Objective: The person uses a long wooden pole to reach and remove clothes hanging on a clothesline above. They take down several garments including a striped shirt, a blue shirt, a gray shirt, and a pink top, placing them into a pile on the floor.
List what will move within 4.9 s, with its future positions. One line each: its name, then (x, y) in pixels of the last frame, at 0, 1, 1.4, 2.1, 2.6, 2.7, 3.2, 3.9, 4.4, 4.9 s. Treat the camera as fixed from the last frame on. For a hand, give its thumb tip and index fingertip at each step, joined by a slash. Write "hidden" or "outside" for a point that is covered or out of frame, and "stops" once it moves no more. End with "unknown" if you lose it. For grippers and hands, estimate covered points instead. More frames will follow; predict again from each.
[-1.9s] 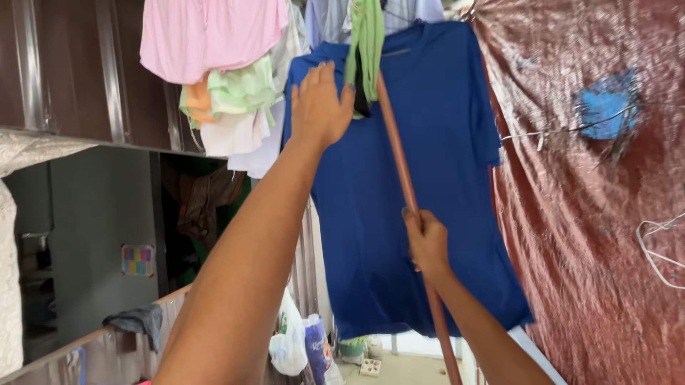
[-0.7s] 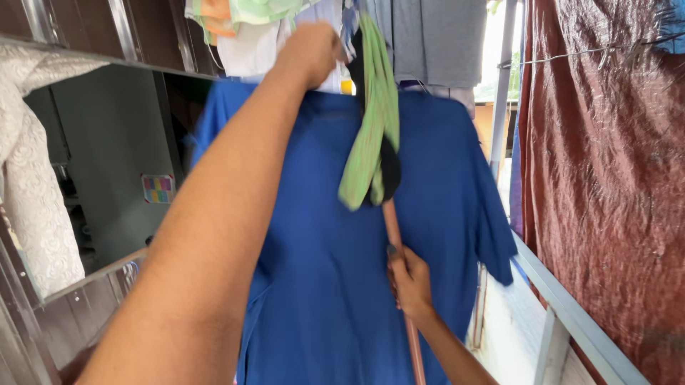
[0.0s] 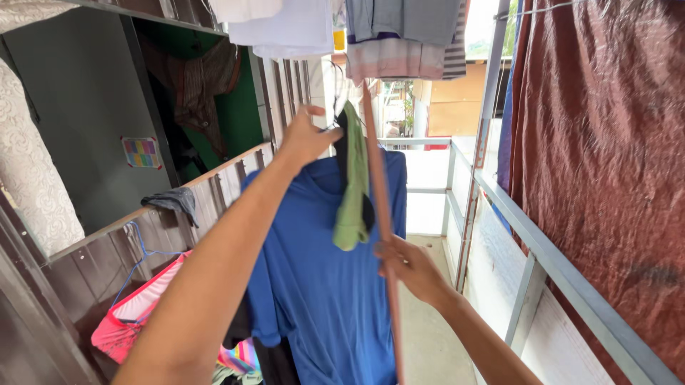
long forked wooden pole: (389, 262) (464, 262) (446, 251) (354, 245) (321, 242) (317, 243) (172, 329) outside outside outside
blue T-shirt: (326, 273) (393, 337) (385, 373) (317, 376) (240, 378) outside outside outside outside outside
green and black underwear: (353, 180) (453, 256) (429, 283) (318, 309) (266, 308) (265, 297) (206, 349) (253, 356) (205, 384) (218, 365)
bunch of blue and white wire hangers: (336, 123) (410, 213) (382, 252) (281, 262) (188, 263) (181, 266) (140, 294) (81, 374) (49, 359) (74, 374)
left hand: (341, 128)/(323, 114) (403, 216)/(403, 224) (388, 257)/(382, 266) (314, 267)/(293, 264) (219, 261)/(208, 264) (207, 266)/(206, 271) (166, 286)/(161, 291) (95, 376)/outside (63, 365)/(71, 356) (64, 380)/(92, 370)
right hand: (387, 251)/(381, 248) (446, 225)/(447, 224) (426, 225)/(425, 230) (332, 253)/(320, 235) (299, 242)/(300, 243) (295, 241)/(297, 246) (244, 283)/(248, 288) (256, 310)/(263, 312) (212, 338)/(216, 337) (240, 327)/(264, 312)

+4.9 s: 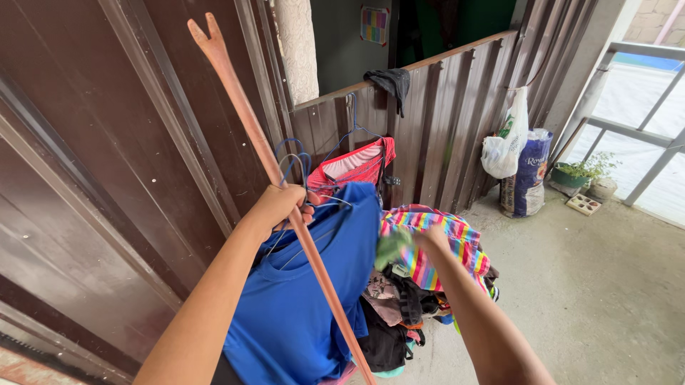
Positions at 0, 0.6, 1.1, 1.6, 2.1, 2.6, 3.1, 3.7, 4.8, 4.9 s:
long forked wooden pole: (294, 216) (302, 217) (324, 202) (373, 182) (348, 181) (381, 185) (498, 189) (679, 241) outside outside
blue T-shirt: (305, 289) (339, 281) (388, 277) (470, 321) (522, 301) (414, 252) stops
green and black underwear: (393, 248) hidden hidden (386, 299) stops
bunch of blue and white wire hangers: (305, 198) (332, 192) (373, 182) (388, 174) (361, 174) (397, 172) (570, 206) hidden hidden hidden
left hand: (300, 198)/(315, 201) (326, 182)/(320, 194) (344, 176)/(348, 191) (393, 147)/(394, 160) (367, 154)/(366, 169) (400, 159)/(399, 170) (540, 160)/(523, 187) outside outside outside
right hand: (406, 225)/(429, 224) (417, 217)/(410, 211) (488, 190)/(482, 196) (494, 262)/(488, 257) (516, 173)/(510, 162) (468, 115)/(453, 105) (548, 190)/(525, 170) outside unknown

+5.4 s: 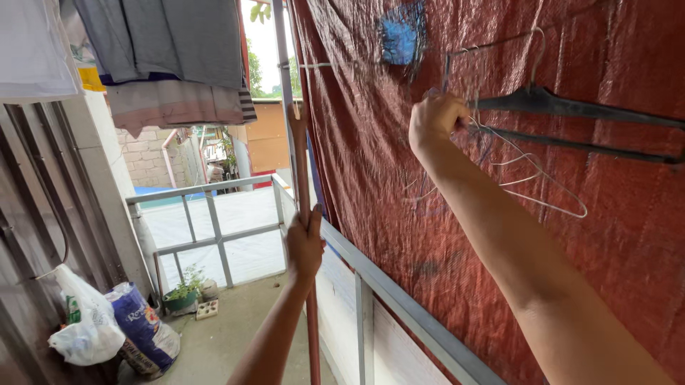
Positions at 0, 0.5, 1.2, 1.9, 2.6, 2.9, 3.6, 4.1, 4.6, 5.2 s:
long forked wooden pole: (307, 251) (306, 267) (310, 290) (316, 362) outside (281, 383) outside (255, 373) outside (208, 199)
bunch of blue and white wire hangers: (460, 144) (499, 239) stops
left hand: (318, 206)/(321, 223) (317, 210)/(317, 227) (323, 217)/(321, 237) (342, 262)/(334, 270) (315, 348)/(306, 334) (286, 345)/(272, 336) (235, 376)/(230, 368) (250, 367)/(222, 344) outside (201, 217)/(178, 185)
right hand: (438, 117)/(446, 114) (421, 158)/(426, 144) (338, 274)/(332, 258) (294, 353)/(307, 374) (292, 368)/(300, 347) (266, 366)/(274, 340) outside outside (242, 301)/(254, 333) (247, 356)/(253, 348)

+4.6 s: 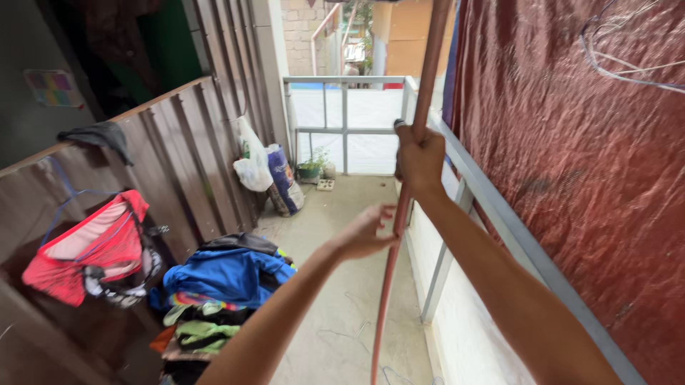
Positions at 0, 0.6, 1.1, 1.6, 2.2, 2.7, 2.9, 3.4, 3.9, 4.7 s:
long forked wooden pole: (408, 187) (376, 54) outside outside outside outside outside outside outside outside
left hand: (397, 237)/(394, 206) (377, 59)/(365, 31) outside outside outside outside outside outside outside outside
right hand: (398, 122)/(402, 145) (372, 189)/(376, 188) (414, 39)/(434, 22) outside outside outside outside outside outside outside

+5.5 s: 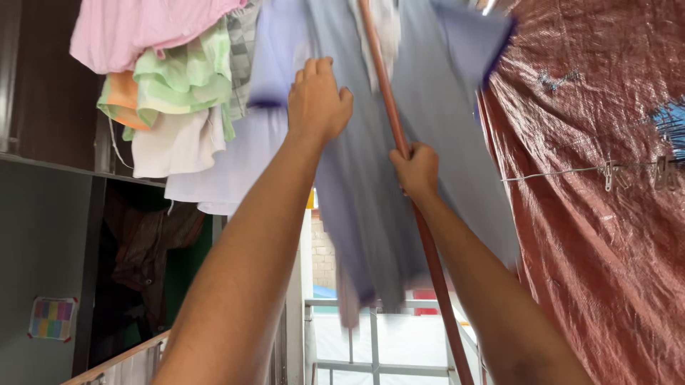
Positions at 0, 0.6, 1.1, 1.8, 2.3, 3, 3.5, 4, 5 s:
long forked wooden pole: (413, 187) (407, 286) outside outside outside outside outside outside outside
gray tank top: (401, 150) (355, 372) outside hidden hidden hidden hidden hidden hidden
lavender T-shirt with purple trim: (359, 139) (303, 310) outside outside outside outside outside outside outside
white patterned underwear: (380, 37) (378, 200) hidden hidden hidden hidden hidden hidden hidden
bunch of dark wire hangers: hidden (358, 85) (366, 183) outside outside hidden hidden hidden hidden
left hand: (342, 89)/(327, 59) (314, 128)/(312, 101) (372, 172)/(355, 161) (436, 335)/(411, 318) (430, 377)/(435, 381) outside outside outside outside
right hand: (394, 152)/(399, 161) (393, 261)/(399, 273) outside outside outside outside outside (545, 306)/(545, 303) (527, 342)/(546, 345)

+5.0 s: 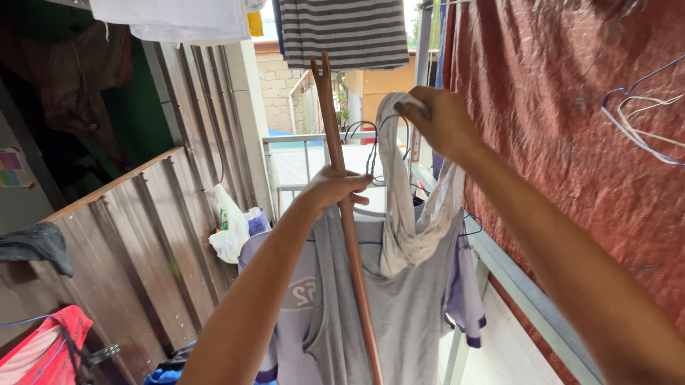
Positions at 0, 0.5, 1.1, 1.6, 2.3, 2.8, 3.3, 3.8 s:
long forked wooden pole: (349, 225) (360, 220) (348, 227) (322, 233) (320, 236) (318, 235) (295, 246) (344, 231)
gray tank top: (380, 310) (394, 311) (373, 320) (358, 313) (360, 314) (374, 315) (352, 328) (351, 351)
lavender T-shirt with purple trim: (298, 294) (314, 294) (305, 306) (273, 308) (272, 308) (289, 311) (253, 323) (312, 307)
white patterned underwear: (415, 192) (422, 210) (407, 253) (436, 271) (431, 271) (452, 280) (439, 293) (367, 303)
bunch of dark wire hangers: (377, 180) (389, 183) (367, 185) (351, 194) (345, 195) (348, 196) (322, 206) (349, 178)
left hand: (370, 179)/(364, 182) (386, 183)/(379, 190) (369, 185)/(364, 195) (353, 195)/(335, 202) (342, 188)/(330, 201) (334, 188)/(330, 200) (305, 195)/(307, 201) (363, 184)/(352, 192)
right hand: (402, 108)/(415, 111) (397, 128)/(409, 131) (388, 203)/(374, 191) (424, 224)/(424, 217) (437, 207)/(432, 202) (463, 226)/(454, 221) (423, 226)/(422, 231) (351, 255)/(342, 238)

